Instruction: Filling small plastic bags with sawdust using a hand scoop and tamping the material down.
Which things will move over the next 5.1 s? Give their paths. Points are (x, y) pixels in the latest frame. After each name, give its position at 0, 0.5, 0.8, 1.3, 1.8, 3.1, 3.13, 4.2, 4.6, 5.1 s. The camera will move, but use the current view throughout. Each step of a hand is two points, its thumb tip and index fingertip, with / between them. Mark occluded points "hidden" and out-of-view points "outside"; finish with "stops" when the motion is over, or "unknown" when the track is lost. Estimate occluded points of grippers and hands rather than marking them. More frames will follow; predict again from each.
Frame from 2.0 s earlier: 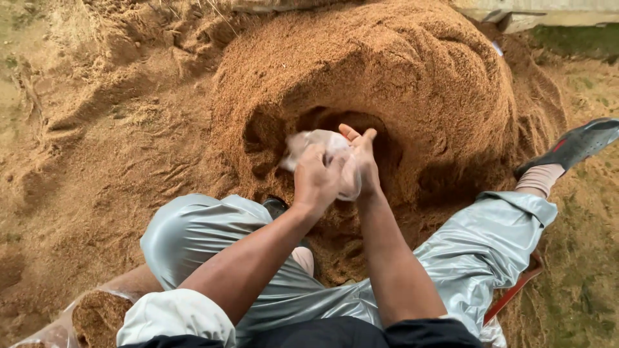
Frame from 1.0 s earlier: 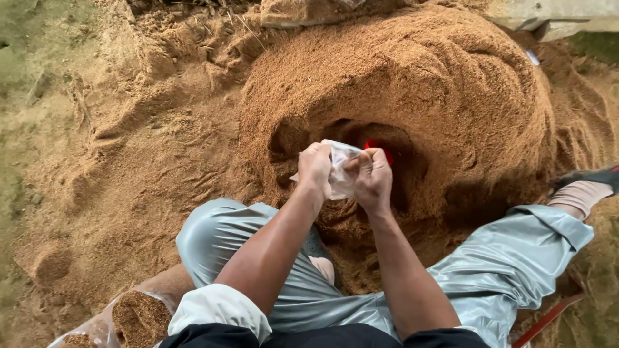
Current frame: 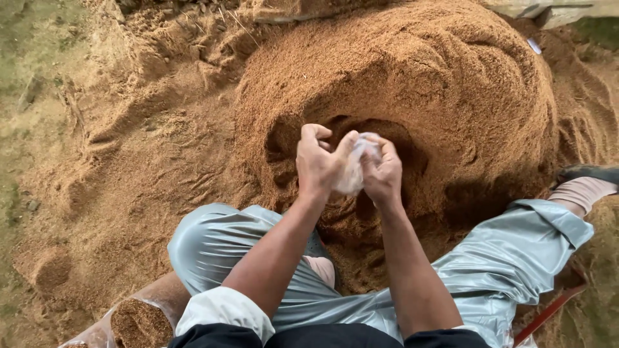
small clear plastic bag: (355, 162) (354, 153) (350, 164) (356, 160) (357, 152) (328, 146) (327, 145) (262, 93) (278, 91) (276, 89)
red funnel-shaped plastic scoop: (374, 153) (374, 153) (374, 153) hidden hidden (338, 150) (347, 152) (325, 157) (324, 154) (322, 151)
left hand: (354, 137)/(332, 137) (340, 143)/(339, 146) (339, 150)/(333, 151) (330, 137)/(331, 124) (361, 151)/(334, 135) (315, 145)/(317, 140) (309, 146)/(312, 139) (238, 112)/(221, 79) (250, 111)/(234, 75) (249, 112)/(236, 76)
right hand: (358, 147)/(363, 136) (371, 144)/(362, 143) (386, 149)/(375, 157) (392, 142)/(366, 146) (375, 153)/(374, 143) (355, 146)/(353, 141) (365, 150)/(364, 145) (340, 170)/(343, 166) (284, 174)/(284, 171) (340, 167)/(342, 165)

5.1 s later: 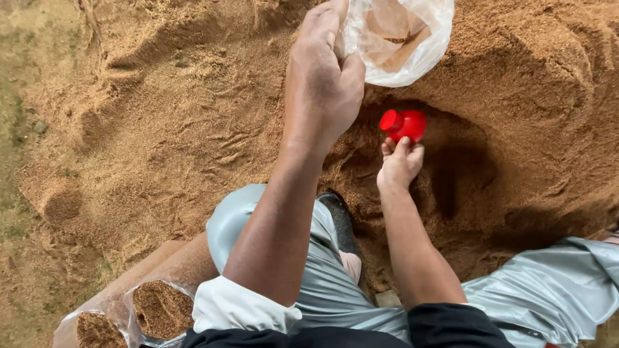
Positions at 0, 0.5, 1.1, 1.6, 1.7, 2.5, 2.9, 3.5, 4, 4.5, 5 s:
small clear plastic bag: (397, 37) (397, 43) (386, 41) (403, 47) (400, 49) (425, 70) (434, 80) (432, 133) (420, 148) (410, 146) (416, 148)
red funnel-shaped plastic scoop: (403, 126) (366, 140) (353, 106) (358, 129) (347, 133) (392, 150) (384, 184) (441, 197) (461, 225) (460, 198) (413, 187)
left hand: (344, 60)/outside (350, 60)/outside (347, 64)/(344, 4) (357, 68)/(358, 14) (358, 70)/(358, 20) (384, 81)/(402, 40) (400, 88)/(413, 52) (409, 135)/(416, 127) (395, 145)/(404, 134) (387, 146)/(395, 134) (390, 141)/(397, 132)
right hand: (400, 137)/(402, 134) (375, 152)/(375, 147) (343, 116)/(353, 115) (368, 142)/(368, 135) (357, 143)/(357, 138) (399, 163)/(399, 155) (401, 191)/(398, 182) (458, 204)/(451, 195) (470, 222)/(465, 218) (467, 201)/(461, 199) (420, 187)/(417, 189)

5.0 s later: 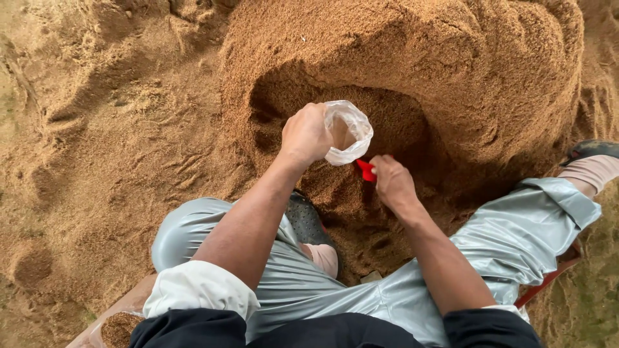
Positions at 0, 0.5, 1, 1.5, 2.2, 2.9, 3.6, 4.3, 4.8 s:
red funnel-shaped plastic scoop: (367, 170) (376, 156) (387, 149) (389, 116) (410, 145) (393, 155) (365, 121) (397, 136) (409, 139)
left hand: (321, 132)/(328, 122) (324, 130)/(330, 124) (320, 121)/(328, 127) (332, 124)/(337, 117) (330, 127)/(336, 118) (327, 134)/(335, 126) (331, 133)/(339, 123) (330, 134)/(336, 127) (335, 131)/(343, 120)
right hand: (372, 169)/(371, 172) (382, 149)/(384, 163) (400, 146)/(392, 148) (395, 125)/(413, 102) (421, 145)/(431, 143) (407, 144)/(404, 151) (360, 139)/(377, 108) (378, 131)/(394, 127) (362, 134)/(350, 135)

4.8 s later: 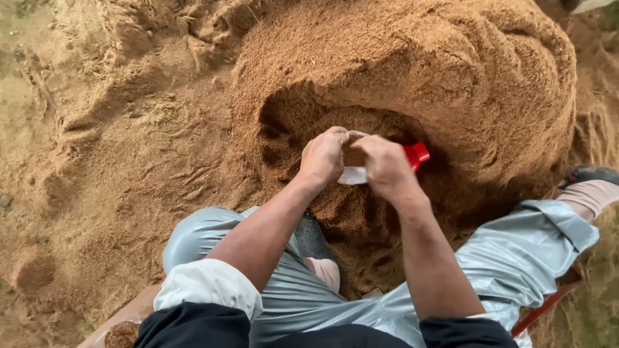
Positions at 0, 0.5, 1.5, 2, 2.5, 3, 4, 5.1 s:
small clear plastic bag: (354, 158) (358, 150) (355, 151) (346, 159) (349, 158) (345, 158) (348, 154) (342, 148)
left hand: (339, 146)/(347, 136) (338, 150)/(355, 138) (336, 160)/(328, 149) (329, 152)/(330, 145) (332, 155)/(337, 151) (335, 156)/(340, 149) (332, 166)/(335, 139) (328, 157)/(325, 144)
right hand: (365, 149)/(353, 150) (349, 161)/(346, 154) (342, 163)/(344, 157) (339, 154)/(332, 146) (349, 158)/(348, 151) (339, 159)/(330, 164) (390, 166)/(407, 152) (402, 150)/(411, 155)

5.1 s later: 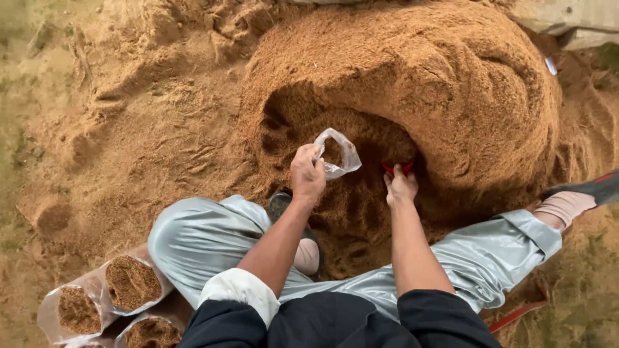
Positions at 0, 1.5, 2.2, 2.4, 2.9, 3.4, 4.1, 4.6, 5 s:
small clear plastic bag: (336, 154) (330, 163) (329, 160) (329, 164) (334, 164) (335, 172) stops
left hand: (322, 160)/(321, 149) (319, 165)/(311, 164) (314, 164)/(311, 167) (313, 161)/(311, 165) (322, 168)/(309, 169) (318, 172)/(315, 175) (317, 164)/(316, 171) stops
right hand: (398, 163)/(408, 170) (352, 166)/(364, 163) (327, 176)/(320, 166) (331, 178)/(326, 174) (327, 182)/(334, 175) (332, 186)/(334, 187) (330, 192)/(331, 190) (329, 191)/(334, 181) (323, 190)/(326, 189)

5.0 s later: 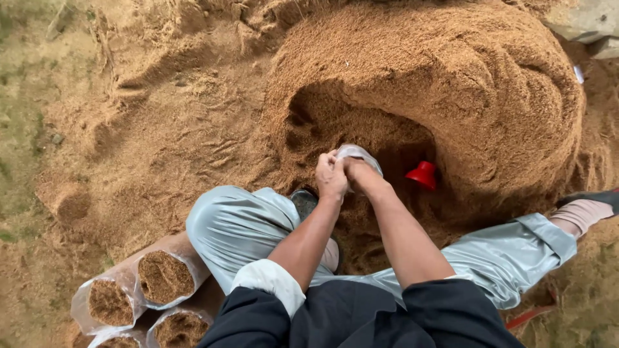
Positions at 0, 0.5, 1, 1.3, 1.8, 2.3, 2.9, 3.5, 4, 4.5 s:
red funnel-shaped plastic scoop: (423, 175) (423, 175) (423, 175) (423, 175) (418, 167) (420, 183) (394, 162) (393, 148) (413, 146) (422, 176)
left hand: (344, 159)/(341, 165) (345, 158)/(340, 164) (340, 162)/(335, 166) (341, 154)/(338, 160) (339, 153)/(336, 159) (340, 162)/(333, 160) (343, 158)/(342, 159) (349, 148)/(350, 131) (340, 155)/(354, 142) (339, 151)/(353, 142)
right hand: (345, 182)/(347, 181) (341, 175)/(341, 182) (339, 172)/(350, 171) (345, 158)/(338, 165) (423, 186)/(430, 157) (414, 184)/(433, 180) (400, 154)/(411, 167) (386, 155)/(407, 141) (397, 157)/(424, 147) (373, 159)/(382, 164)

